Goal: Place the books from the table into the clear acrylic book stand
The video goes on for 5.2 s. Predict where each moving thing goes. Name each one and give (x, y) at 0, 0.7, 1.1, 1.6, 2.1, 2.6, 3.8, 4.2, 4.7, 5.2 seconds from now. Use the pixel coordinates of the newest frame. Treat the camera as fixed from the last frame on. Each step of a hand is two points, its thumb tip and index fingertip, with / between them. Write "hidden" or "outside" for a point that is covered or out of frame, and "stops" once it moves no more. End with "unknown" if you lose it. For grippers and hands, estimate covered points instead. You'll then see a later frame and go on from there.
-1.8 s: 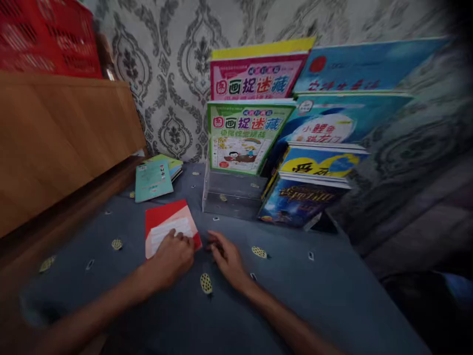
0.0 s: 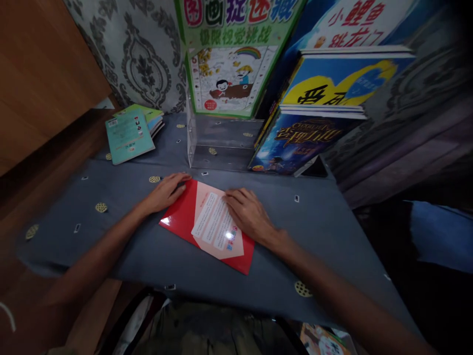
red picture book: (211, 223) (210, 222) (212, 224) (210, 223) (203, 227) (203, 226) (202, 229) (202, 231) (198, 232) (195, 223)
left hand: (185, 187)/(191, 179) (181, 184)/(189, 178) (181, 182)/(188, 175) (184, 188)/(190, 179) (182, 190)/(193, 179) (200, 202)/(212, 193) (225, 267)/(244, 271) (197, 304)/(223, 300) (189, 295)/(205, 283) (165, 247)/(180, 239)
right hand: (226, 204)/(217, 203) (169, 224)/(165, 213) (187, 194)/(186, 185) (217, 195)/(214, 191) (236, 211)/(230, 208) (245, 202)/(241, 215) (233, 221)/(227, 215) (234, 221)/(227, 216) (233, 226)/(224, 227) (214, 227)/(212, 229)

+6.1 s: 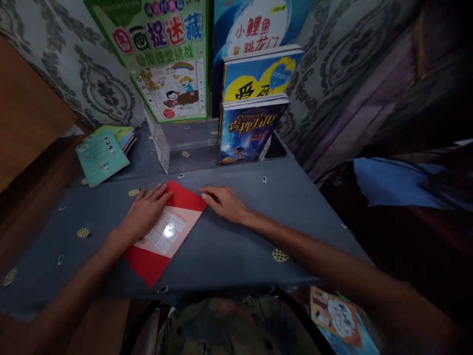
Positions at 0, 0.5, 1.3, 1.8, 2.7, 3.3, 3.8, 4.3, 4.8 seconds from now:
red picture book: (164, 231) (161, 223) (162, 220) (160, 220) (178, 210) (179, 204) (179, 209) stops
left hand: (165, 203)/(172, 196) (193, 222)/(190, 214) (189, 215)/(187, 219) (184, 221)/(188, 217) (155, 220)/(156, 216) (195, 223)/(204, 214) (205, 240)/(210, 233) (207, 237)/(207, 229) (197, 233)/(204, 229)
right hand: (202, 195)/(196, 193) (212, 191)/(202, 187) (216, 189)/(205, 183) (206, 207)/(196, 201) (195, 186)/(188, 180) (198, 187)/(190, 185) (206, 212)/(196, 209) (223, 245)/(208, 244) (220, 232)/(202, 220)

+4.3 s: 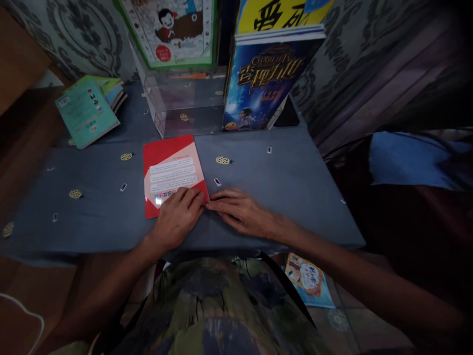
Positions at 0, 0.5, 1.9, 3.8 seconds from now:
red picture book: (174, 175) (173, 175) (169, 203) (168, 121)
left hand: (202, 204)/(203, 195) (193, 199)/(200, 196) (134, 221)/(146, 196) unknown
right hand: (218, 211)/(203, 210) (216, 199)/(198, 186) (219, 230)/(200, 219) (202, 115)/(200, 105)

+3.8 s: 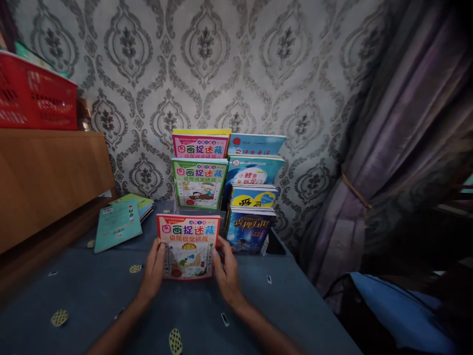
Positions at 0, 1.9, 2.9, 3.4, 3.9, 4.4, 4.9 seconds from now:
red picture book: (188, 247) (203, 171) (199, 183) stops
right hand: (214, 248)/(211, 238) (222, 174)/(222, 169) (220, 182)/(219, 175) (219, 180)/(218, 167) (206, 169)/(200, 155) stops

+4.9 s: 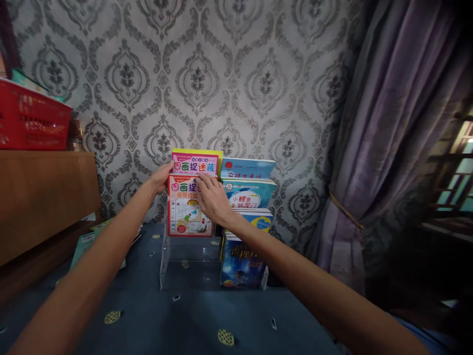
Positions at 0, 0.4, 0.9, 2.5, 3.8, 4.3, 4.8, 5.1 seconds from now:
left hand: (176, 161)/(184, 164) (173, 163)/(183, 166) (168, 168)/(179, 173) (173, 180)/(173, 190) (165, 194)/(166, 203) (166, 197)/(166, 206) stops
right hand: (199, 193)/(194, 179) (199, 193)/(194, 181) (199, 192)/(194, 180) (200, 190)/(196, 183) (202, 197)/(192, 189) (203, 201)/(195, 193) (203, 205)/(193, 199) (204, 206)/(194, 201)

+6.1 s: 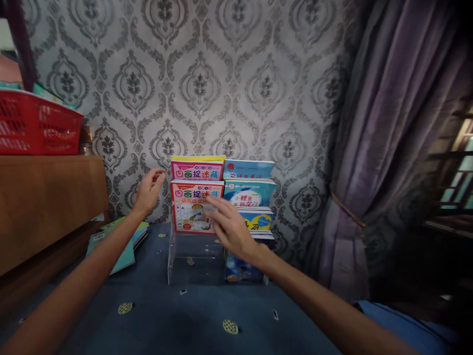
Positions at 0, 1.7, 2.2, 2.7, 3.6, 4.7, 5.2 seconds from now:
pink picture book: (197, 173) hidden (184, 141) (201, 150) (198, 157) hidden hidden
yellow picture book: (198, 159) (197, 171) (198, 170) (197, 171) hidden (199, 170) (199, 169)
right hand: (215, 219)/(201, 214) (226, 161)/(219, 159) (226, 162)/(219, 160) (221, 152)/(220, 156) (218, 152)/(221, 163) (217, 161)/(222, 167) (216, 162)/(220, 166)

